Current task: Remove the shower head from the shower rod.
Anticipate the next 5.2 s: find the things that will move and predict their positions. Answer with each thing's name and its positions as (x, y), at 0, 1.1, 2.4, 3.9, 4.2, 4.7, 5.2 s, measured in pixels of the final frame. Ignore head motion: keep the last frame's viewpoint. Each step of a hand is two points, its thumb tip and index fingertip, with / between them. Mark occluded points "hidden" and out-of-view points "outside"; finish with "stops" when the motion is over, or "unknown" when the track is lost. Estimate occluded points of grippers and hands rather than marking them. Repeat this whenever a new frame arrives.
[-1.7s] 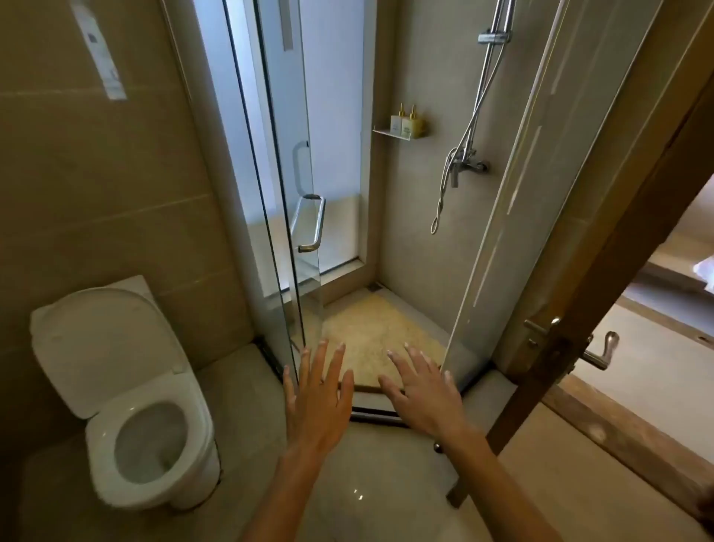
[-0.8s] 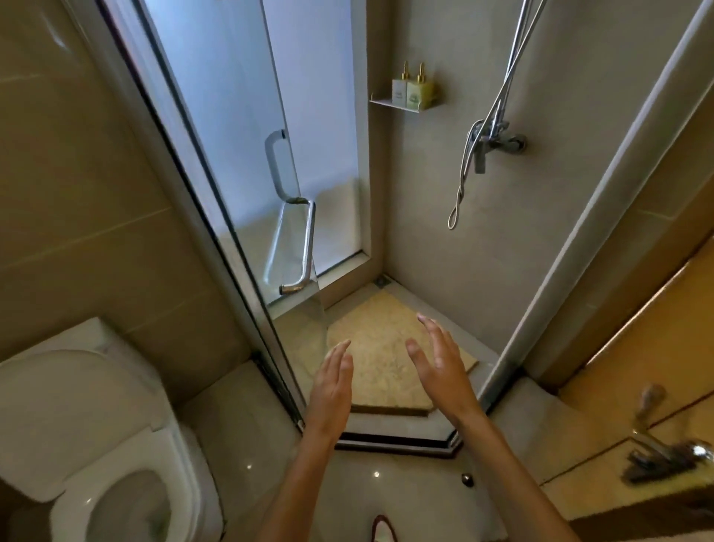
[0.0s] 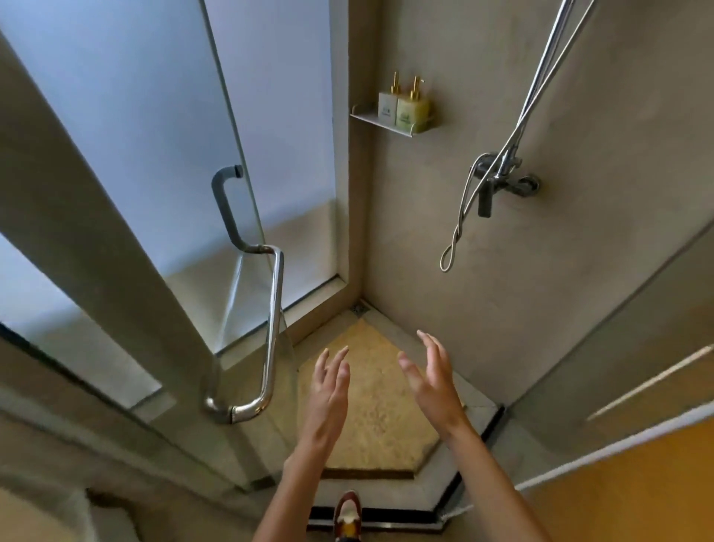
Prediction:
flexible metal shower hose: (499, 156) (499, 156) (499, 156) (553, 100) (559, 104) (539, 144) (511, 191)
left hand: (345, 362)/(349, 343) (424, 174)/(417, 166) outside outside (604, 3)/outside (576, 62)/(586, 58) (541, 113)/(548, 113)
right hand: (401, 354)/(417, 328) (455, 183)/(469, 175) outside outside outside outside (593, 20)/(591, 16)

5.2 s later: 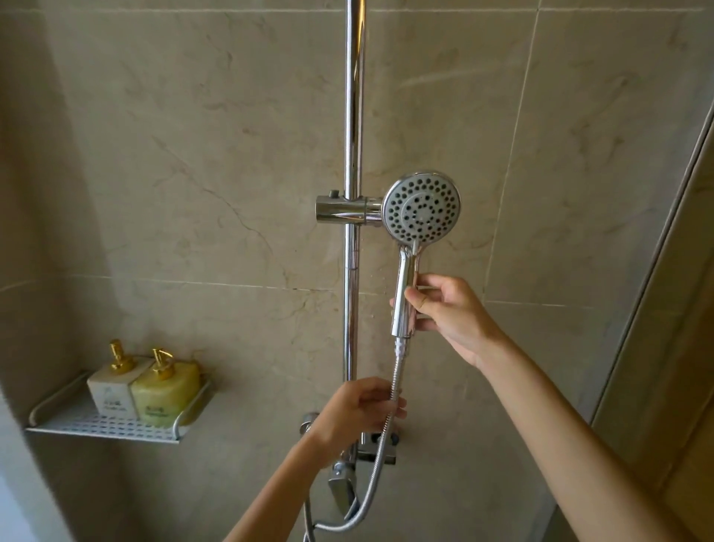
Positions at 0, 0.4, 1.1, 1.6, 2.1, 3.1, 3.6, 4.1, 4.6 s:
chrome shower head: (416, 235) (410, 277) (382, 305) (377, 309) (381, 313) (380, 308) (382, 300) (371, 297) (369, 294)
flexible metal shower hose: (376, 475) (349, 499) (358, 508) (363, 520) (355, 525) (352, 524) (360, 538) outside outside
left hand: (392, 408)/(398, 400) (403, 349)/(386, 321) (387, 368)/(393, 357) (383, 370)/(386, 361) (386, 373)/(387, 369) (386, 370)/(384, 362) (387, 362)/(386, 353) (386, 359)/(384, 352) (381, 359)/(382, 348)
right hand: (405, 293)/(399, 288) (393, 317)/(387, 329) (392, 422)/(373, 414) (375, 423)/(365, 431) (376, 417)/(368, 427) (373, 416)/(365, 417) (376, 416)/(371, 417) (392, 412)/(386, 418) (370, 417)/(375, 412)

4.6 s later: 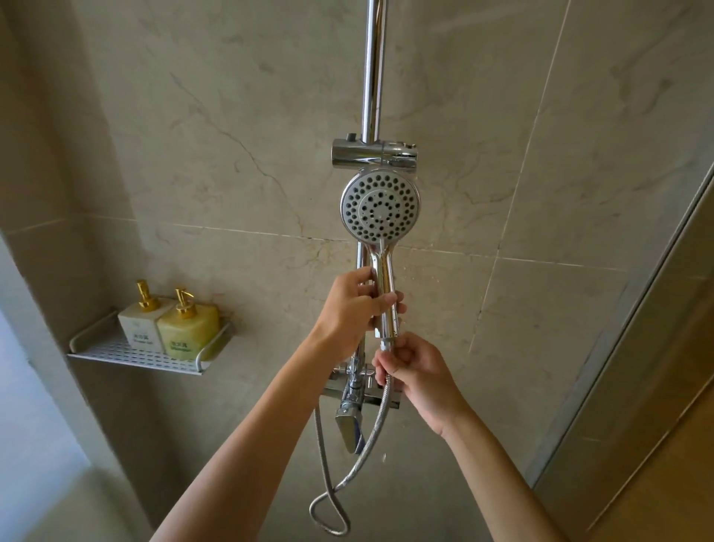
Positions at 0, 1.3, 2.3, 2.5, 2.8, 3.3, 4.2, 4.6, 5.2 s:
chrome shower head: (380, 237) (393, 236) (386, 239) (385, 238) (387, 239) (388, 240) (373, 243) (374, 247) (370, 250)
flexible metal shower hose: (355, 472) (373, 500) (373, 503) (376, 501) (384, 499) (378, 502) (405, 492) (416, 493) (416, 476)
right hand: (376, 355)/(381, 352) (393, 338)/(384, 349) (396, 340)/(373, 342) (392, 343)/(374, 350) (380, 346)/(394, 353) (396, 345)/(373, 350) (391, 364)/(393, 349) (405, 355)/(393, 334) (417, 326)/(397, 312)

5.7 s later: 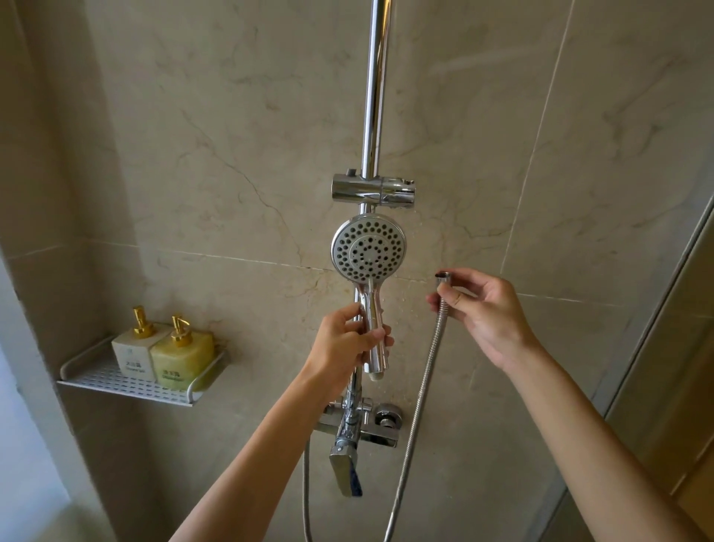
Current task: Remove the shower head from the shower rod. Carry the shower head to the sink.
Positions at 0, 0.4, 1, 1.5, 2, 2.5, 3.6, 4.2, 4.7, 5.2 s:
chrome shower head: (369, 277) (371, 276) (360, 269) (352, 268) (354, 268) (357, 271) (389, 296) (389, 315) (457, 331) (581, 349)
flexible metal shower hose: (406, 464) (418, 390) (408, 327) (405, 328) (402, 330) (389, 468) stops
left hand: (377, 339)/(380, 327) (378, 332)/(379, 320) (370, 324)/(370, 315) (360, 322)/(363, 311) (362, 323)/(365, 311) (366, 327)/(368, 316) (404, 360)/(386, 382) (400, 387)/(382, 403) (453, 407)/(456, 408) (569, 429)/(575, 428)
right hand: (440, 292)/(437, 276) (445, 218)/(445, 203) (415, 146)/(418, 134) (406, 172)/(404, 160) (400, 176)/(401, 172) (430, 177)/(424, 176) (372, 322)/(371, 319) (368, 347)/(372, 334) (436, 363)/(438, 348) (553, 378)/(555, 360)

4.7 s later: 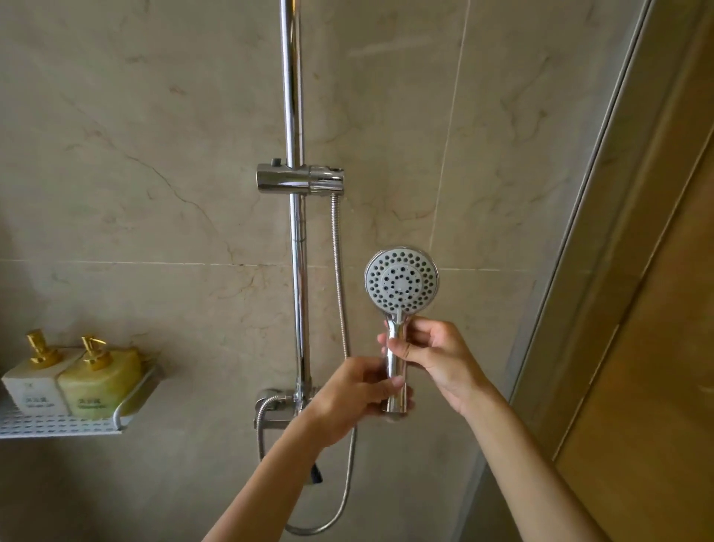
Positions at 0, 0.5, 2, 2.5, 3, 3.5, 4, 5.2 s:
chrome shower head: (399, 311) (502, 312) hidden hidden hidden hidden hidden hidden
left hand: (401, 380)/(405, 381) (498, 381)/(503, 380) unknown
right hand: (383, 343)/(383, 328) (482, 340)/(483, 325) unknown

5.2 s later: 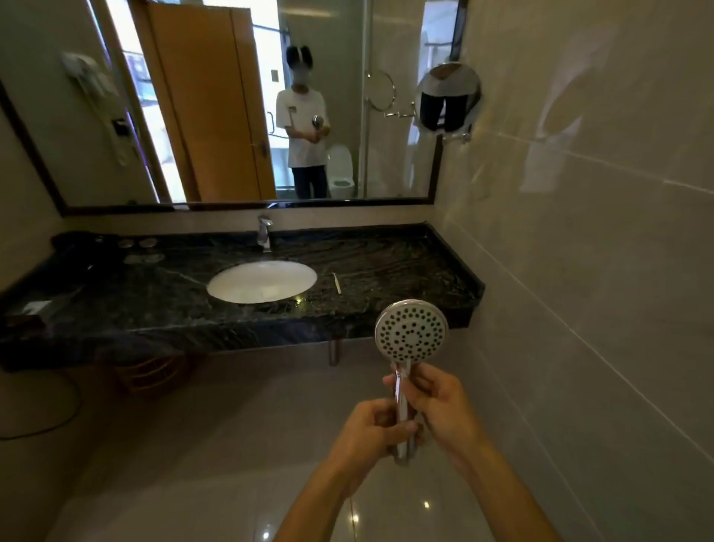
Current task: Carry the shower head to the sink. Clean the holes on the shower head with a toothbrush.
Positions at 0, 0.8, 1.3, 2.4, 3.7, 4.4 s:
chrome shower head: (407, 358) (299, 251) (266, 228) (245, 255) (255, 273) (252, 272)
white toothbrush: (337, 283) (337, 283) (337, 283) (337, 283) (296, 257) (256, 251)
left hand: (412, 426)/(416, 418) (310, 287)/(314, 280) (278, 255)/(280, 250) (248, 268)/(251, 267) (256, 284)/(258, 284) (254, 282)/(258, 283)
right hand: (399, 381)/(391, 372) (300, 262)/(294, 259) (267, 232)/(262, 230) (251, 254)/(253, 256) (292, 253)/(294, 253) (259, 252)/(257, 254)

